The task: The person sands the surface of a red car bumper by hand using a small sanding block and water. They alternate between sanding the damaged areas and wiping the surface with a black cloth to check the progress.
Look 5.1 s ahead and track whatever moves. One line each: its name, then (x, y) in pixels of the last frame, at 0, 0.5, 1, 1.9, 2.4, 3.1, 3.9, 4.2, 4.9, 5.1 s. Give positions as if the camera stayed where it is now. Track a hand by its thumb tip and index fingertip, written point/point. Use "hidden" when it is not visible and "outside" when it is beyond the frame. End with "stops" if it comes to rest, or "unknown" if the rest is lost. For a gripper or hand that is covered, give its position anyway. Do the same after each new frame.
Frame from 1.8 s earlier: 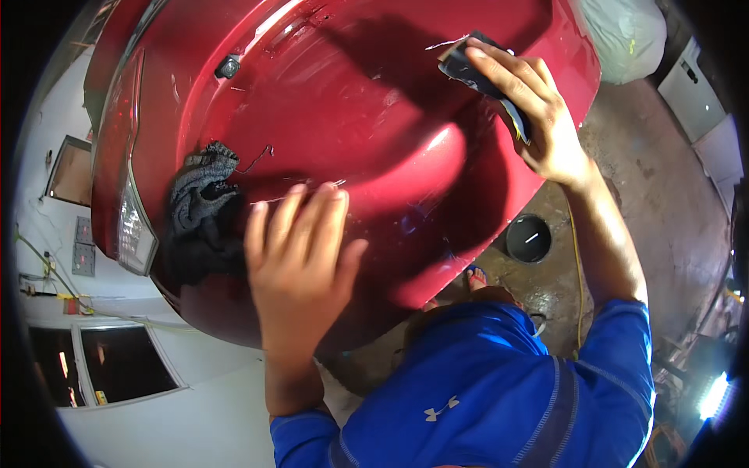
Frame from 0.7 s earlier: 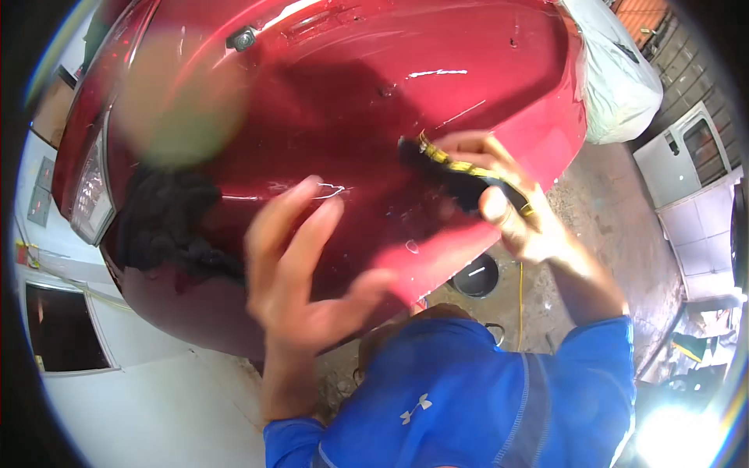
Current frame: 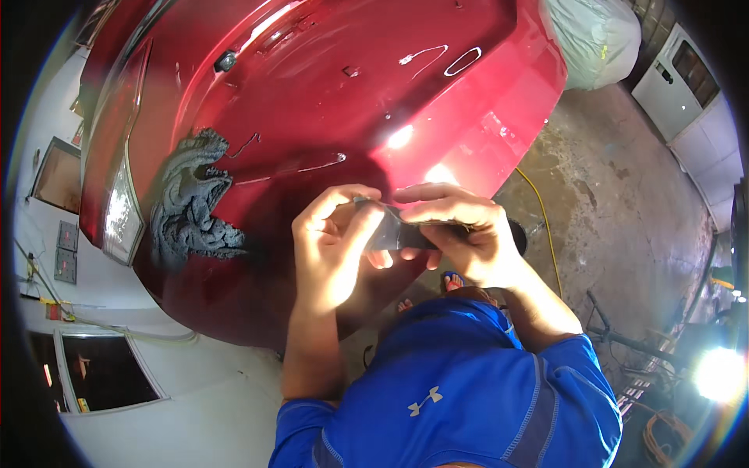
black sandpaper with yellow backing: (400, 230) (399, 246) (359, 249) (394, 105) (423, 256) (389, 285) (399, 292) (406, 141) (339, 22) (297, 112)
left hand: (373, 208)/(374, 200) (379, 239)/(374, 223) (339, 228)/(356, 212) (190, 231)/(169, 214) (405, 264)/(383, 227) (373, 306)/(371, 283) (373, 303)/(361, 304) (277, 297)/(261, 294) (222, 273)/(204, 272) (220, 272)/(204, 271)
right hand: (430, 235)/(404, 215) (419, 273)/(401, 239) (423, 251)/(372, 243) (435, 97)/(387, 107) (441, 276)/(414, 235) (381, 303)/(384, 290) (387, 309)/(386, 261) (374, 151)/(372, 127) (327, 48)/(333, 37) (316, 104)/(303, 95)

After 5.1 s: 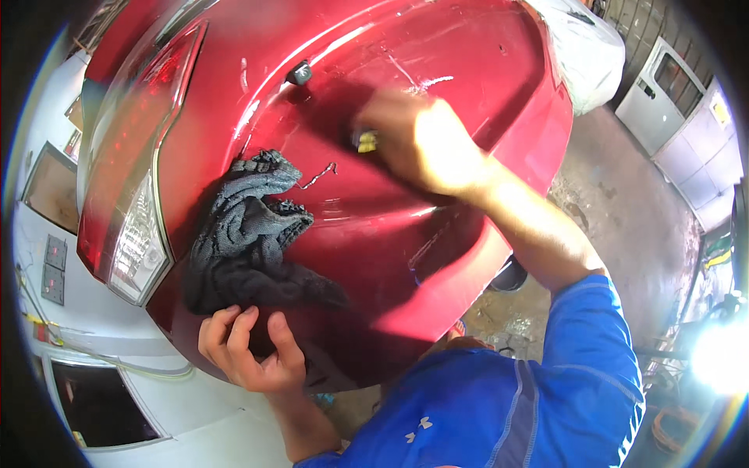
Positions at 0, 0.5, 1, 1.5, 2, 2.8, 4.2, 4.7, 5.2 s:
black sandpaper with yellow backing: (365, 138) (354, 136) (367, 113) (390, 152) (404, 159) (397, 131) (436, 216) (453, 168) (409, 133)
dark grey cloth: (248, 238) (248, 238) (254, 224) (235, 254) (238, 260) (246, 253) (242, 129) (319, 103) (345, 69)
left hand: (273, 313)/(251, 312) (311, 296)/(233, 235) (325, 283)/(254, 223) (295, 272)/(221, 253) (296, 265)/(225, 248) (301, 265)/(232, 248) (274, 117)/(279, 89) (347, 131)/(346, 99) (369, 80)/(356, 67)
right hand: (385, 133)/(374, 122) (394, 145)/(364, 119) (407, 157)/(378, 125) (422, 176)/(407, 160) (419, 166)/(403, 156) (451, 167)/(403, 157) (420, 236)/(412, 186) (455, 162)/(453, 136) (438, 162)/(427, 141)

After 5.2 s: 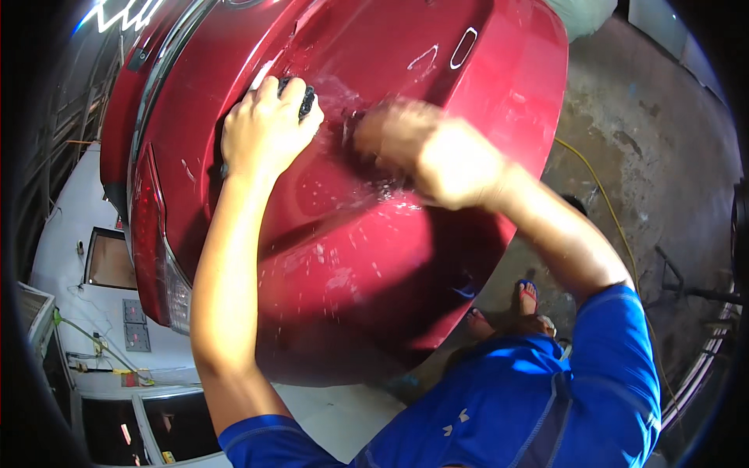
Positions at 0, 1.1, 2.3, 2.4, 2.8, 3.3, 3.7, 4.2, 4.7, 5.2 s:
black sandpaper with yellow backing: (360, 135) (413, 127) (340, 136) (312, 117) (491, 113) (343, 213) (328, 197) (309, 177) (316, 173) (329, 177)
dark grey cloth: (289, 101) (297, 98) (236, 154) (235, 144) (242, 167) (264, 226) stops
left hand: (313, 100)/(296, 95) (320, 109)/(304, 82) (266, 157)/(247, 133) (261, 153)/(241, 128) (293, 175)/(266, 175) (316, 206)/(303, 201) (286, 201)/(293, 207) (279, 176)/(296, 163) (286, 171)/(300, 164) (284, 171)/(296, 168)
right hand: (400, 150)/(383, 133) (433, 151)/(413, 125) (365, 207)/(324, 162) (344, 197)/(305, 152) (515, 83)/(483, 78) (386, 242)/(351, 228) (366, 223)/(320, 240) (355, 218)/(293, 221) (352, 223)/(302, 212) (357, 218)/(328, 201)

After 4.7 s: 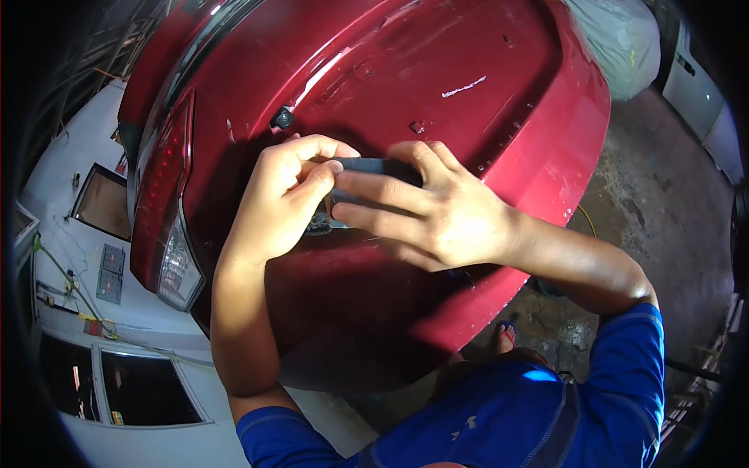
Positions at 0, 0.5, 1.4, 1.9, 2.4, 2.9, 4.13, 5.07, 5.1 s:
black sandpaper with yellow backing: (369, 178) (381, 186) (400, 185) (389, 200) (368, 163) (348, 130) (366, 121) (411, 75) (397, 85)
dark grey cloth: (317, 219) (317, 219) (317, 219) (317, 219) (317, 219) (312, 187) (325, 183) (318, 207) (322, 208)
left hand: (336, 166)/(352, 163) (335, 166)/(347, 166) (375, 203)/(369, 149) (335, 167)/(330, 140) (310, 157)/(297, 150) (320, 166)/(312, 156) (332, 157)/(323, 149) (301, 152)/(298, 133) (304, 149)/(307, 125)
right hand: (390, 238)/(348, 215) (397, 234)/(375, 210) (425, 165)/(400, 163) (414, 204)/(371, 156) (411, 233)/(382, 187) (379, 209)/(361, 158) (380, 190)/(376, 138) (376, 178)/(383, 119) (375, 181)/(380, 122)

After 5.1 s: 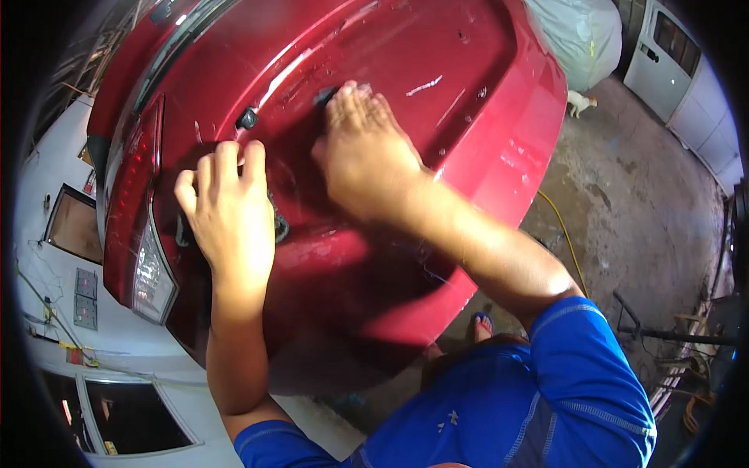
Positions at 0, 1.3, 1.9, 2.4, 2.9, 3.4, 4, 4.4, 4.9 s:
black sandpaper with yellow backing: (329, 99) (378, 219) (346, 254) (412, 123) (411, 88) (366, 90) (369, 108) (360, 77) (380, 117)
dark grey cloth: (264, 220) (205, 221) (205, 221) (205, 221) (205, 221) (231, 218) (226, 225) (233, 215) (230, 221)
left hand: (249, 167)/(249, 145) (343, 212)/(331, 178) (318, 256)/(312, 238) (306, 210)/(303, 198) (307, 206)/(304, 199) (228, 230)/(201, 215) (227, 232)/(191, 217) stops
right hand: (314, 191)/(315, 135) (398, 219)/(369, 198) (367, 253)/(335, 252) (411, 145)/(395, 118) (408, 92)/(399, 72) (363, 107)/(363, 82) (368, 113)/(371, 94) (358, 100)/(367, 82) (368, 157)/(372, 133)

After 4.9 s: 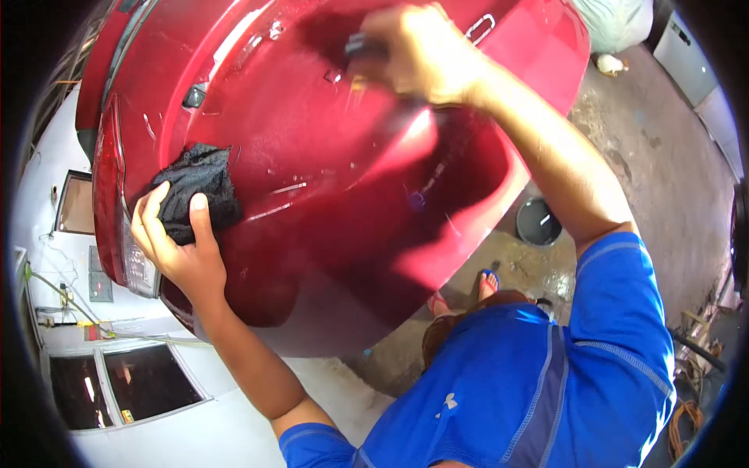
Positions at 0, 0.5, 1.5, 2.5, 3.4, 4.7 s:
black sandpaper with yellow backing: (365, 58) (342, 123) (324, 153) (242, 134) (228, 164) (222, 189)
dark grey cloth: (195, 191) (196, 195) (207, 188) (168, 264) (162, 270) (162, 270)
left hand: (200, 195)/(166, 185) (202, 197)/(166, 186) (261, 208)/(218, 183) (195, 243)/(164, 236) (190, 242)/(160, 241) (187, 247)/(159, 245)
right hand: (351, 104)/(356, 77) (357, 84)/(359, 62) (324, 143)/(335, 116) (237, 168)/(241, 145) (226, 196)/(235, 174) (221, 212)/(233, 190)

